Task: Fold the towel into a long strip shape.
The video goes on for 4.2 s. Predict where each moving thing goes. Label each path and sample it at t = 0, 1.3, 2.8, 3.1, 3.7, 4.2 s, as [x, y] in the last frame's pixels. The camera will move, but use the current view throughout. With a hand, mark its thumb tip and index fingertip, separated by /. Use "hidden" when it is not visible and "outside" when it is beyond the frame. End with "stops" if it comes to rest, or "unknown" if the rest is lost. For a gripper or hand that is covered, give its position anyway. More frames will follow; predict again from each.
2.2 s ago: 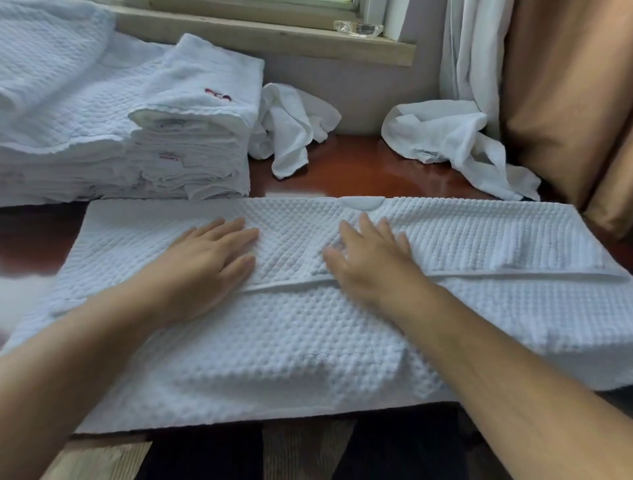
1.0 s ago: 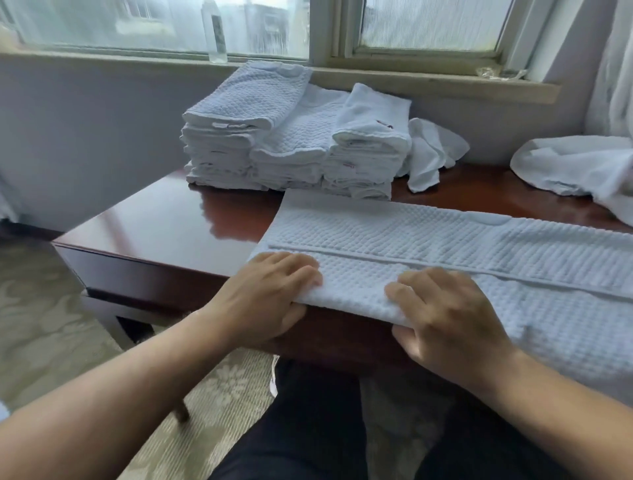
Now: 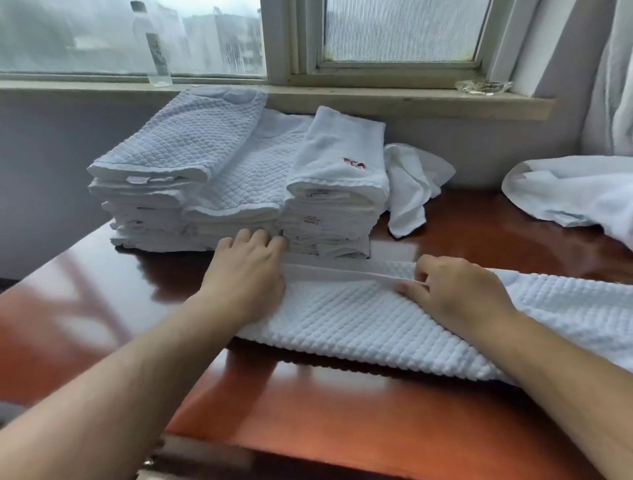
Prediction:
white waffle-textured towel: [415, 322] [577, 350] [473, 327] [473, 327] [442, 322] [444, 328]
left hand: [281, 271]/[281, 244] [611, 301]/[571, 306] [434, 304]/[418, 268] [311, 296]/[299, 267] [251, 302]/[234, 277] [249, 303]/[206, 296]
right hand: [392, 279]/[423, 283] outside [486, 306]/[507, 283] [364, 301]/[383, 269] [332, 312]/[339, 273] [329, 312]/[339, 275]

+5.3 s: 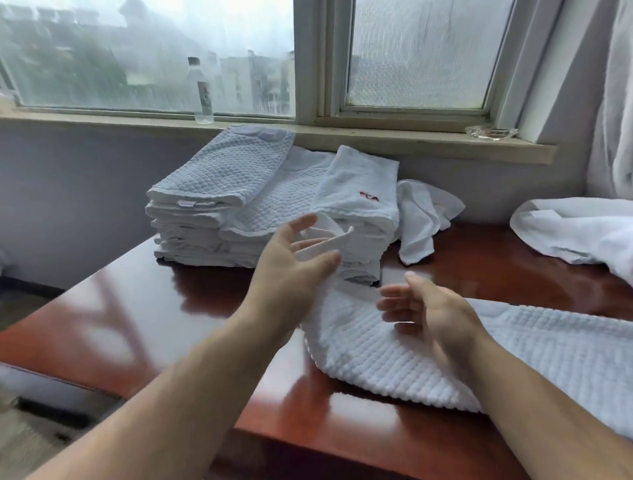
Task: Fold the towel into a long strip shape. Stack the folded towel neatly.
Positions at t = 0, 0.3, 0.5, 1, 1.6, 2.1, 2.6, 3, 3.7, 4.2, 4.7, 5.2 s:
white waffle-textured towel: [485, 341] [532, 362] [612, 376] [598, 371] outside outside outside [574, 357] [372, 274] [311, 164] [292, 181] [296, 184]
left hand: [341, 255]/[321, 218] [539, 275]/[541, 236] outside [610, 291]/[626, 286] outside/[632, 344] [592, 358]/[590, 328] [603, 365]/[575, 354] [511, 307]/[497, 264] [313, 210]/[285, 197] [283, 181]/[292, 185] [268, 167]/[268, 177] [268, 168]/[259, 157]
right hand: [405, 272]/[380, 295] [558, 243]/[485, 276] outside/[588, 290] outside/[616, 331] outside outside outside [545, 304]/[546, 272] [383, 218]/[384, 195] [349, 93]/[363, 81] [329, 123]/[318, 144] [328, 152]/[331, 156]

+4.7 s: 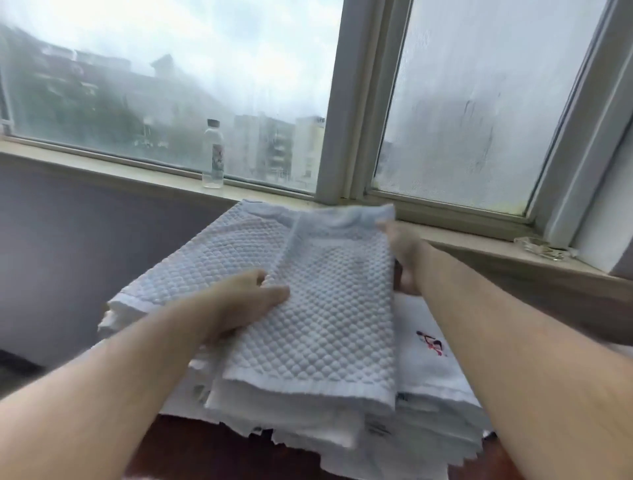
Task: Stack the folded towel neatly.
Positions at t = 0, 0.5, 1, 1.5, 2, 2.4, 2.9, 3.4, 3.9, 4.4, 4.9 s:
white waffle-textured towel: [326, 307] [325, 304] [331, 305] [311, 270] stops
white terry towel with red logo: [495, 365] [495, 365] [495, 365] [495, 365] [495, 365] [495, 365] [495, 365] [480, 343] [606, 464] [593, 465] outside
left hand: [293, 279]/[288, 285] [289, 275]/[279, 255] [315, 277]/[310, 250] [314, 290]/[302, 265] [314, 298]/[299, 270] [448, 406]/[432, 342] [550, 475]/[550, 437] [475, 386]/[467, 369] outside [519, 424]/[547, 451] [515, 453]/[533, 455]
right hand: [374, 225]/[354, 244] [363, 252]/[364, 257] [356, 234]/[373, 216] [321, 246]/[334, 229] [365, 297]/[369, 286] [483, 431]/[466, 400] outside [594, 448]/[590, 443] outside/[614, 411] outside/[623, 431] outside

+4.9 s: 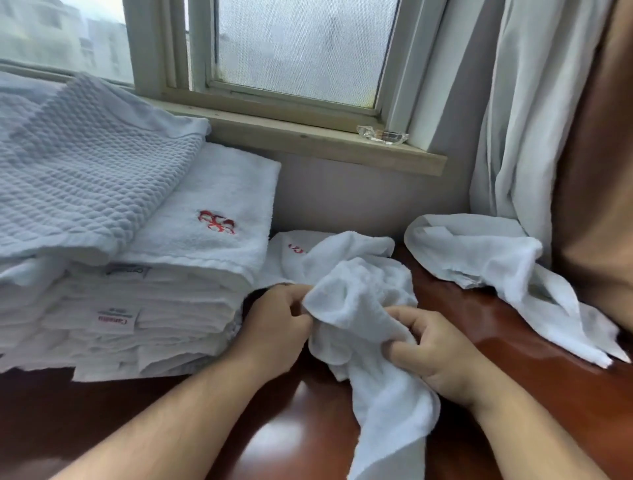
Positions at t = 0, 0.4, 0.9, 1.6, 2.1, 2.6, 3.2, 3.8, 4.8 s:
white terry towel with red logo: [356, 317] [358, 315] [484, 323] outside outside outside outside outside outside
left hand: [316, 313]/[331, 310] [347, 343]/[321, 337] [436, 258]/[398, 268] [288, 374]/[284, 393] outside outside [174, 431]/[122, 321] outside/[316, 388] outside/[457, 412]
right hand: [385, 350]/[359, 328] [373, 341]/[367, 313] [581, 294]/[549, 274] [594, 441]/[586, 421] outside outside [461, 389]/[464, 362] [498, 453]/outside outside

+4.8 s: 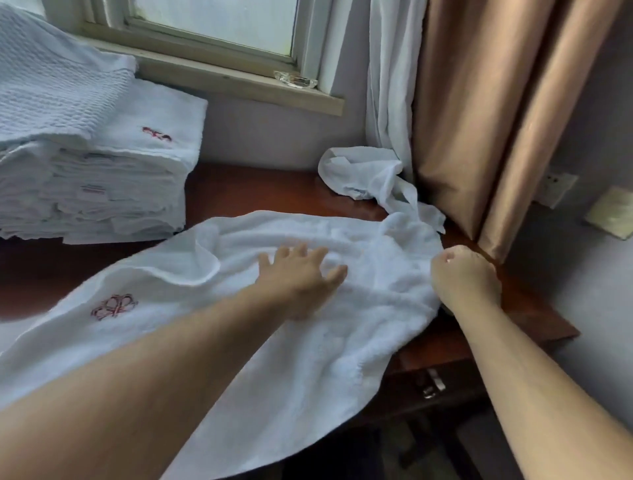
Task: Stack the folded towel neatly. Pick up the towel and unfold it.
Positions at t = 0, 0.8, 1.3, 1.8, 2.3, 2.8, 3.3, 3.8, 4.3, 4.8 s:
white terry towel with red logo: [267, 322] [276, 317] [287, 322] [287, 326] [286, 332] [318, 314] [318, 314] [318, 314] [308, 303] [321, 302]
left hand: [341, 268]/[326, 251] [331, 274]/[321, 246] [327, 281]/[318, 250] [328, 282]/[315, 248] [332, 293]/[318, 254] [335, 262]/[337, 259] [323, 238]/[317, 247] [289, 218]/[279, 188] [298, 218]/[289, 203] [296, 192]/[298, 193]
right hand: [444, 256]/[439, 265] [423, 242]/[416, 246] [506, 272]/[519, 263] [396, 262]/[410, 274] [418, 268]/[427, 278] [402, 251]/[436, 255] [392, 238]/[424, 242] [382, 207]/[380, 230] [367, 216]/[376, 226] [398, 221]/[405, 240]

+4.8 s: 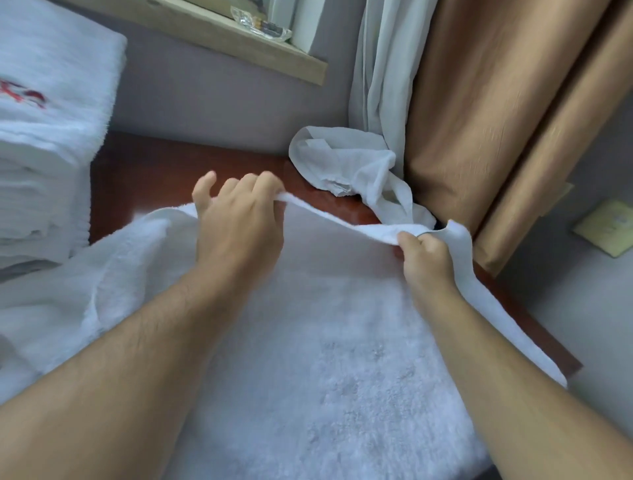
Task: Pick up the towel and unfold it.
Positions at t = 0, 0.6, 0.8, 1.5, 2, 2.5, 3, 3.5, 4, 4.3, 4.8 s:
white terry towel with red logo: [297, 332] [283, 367] [264, 396] [273, 401] [290, 378] [307, 348] [297, 356] [290, 354] [284, 359] [288, 360] [300, 373]
left hand: [269, 196]/[272, 197] [317, 295]/[310, 290] [347, 362]/[359, 340] [335, 393]/[360, 379] [338, 353]/[357, 345] [349, 302]/[337, 293] [338, 320]/[334, 313] [339, 304]/[332, 295] [339, 337]/[330, 327] [340, 329]/[315, 330] [330, 334]/[311, 331]
right hand: [401, 236]/[402, 255] [454, 248]/[446, 246] [477, 266]/[463, 279] [521, 317]/[569, 292] [409, 274]/[437, 266] [439, 268]/[445, 259] [491, 276]/[483, 267] [452, 264]/[446, 262] [482, 282]/[484, 270] [489, 286]/[489, 273] [448, 261]/[448, 249]

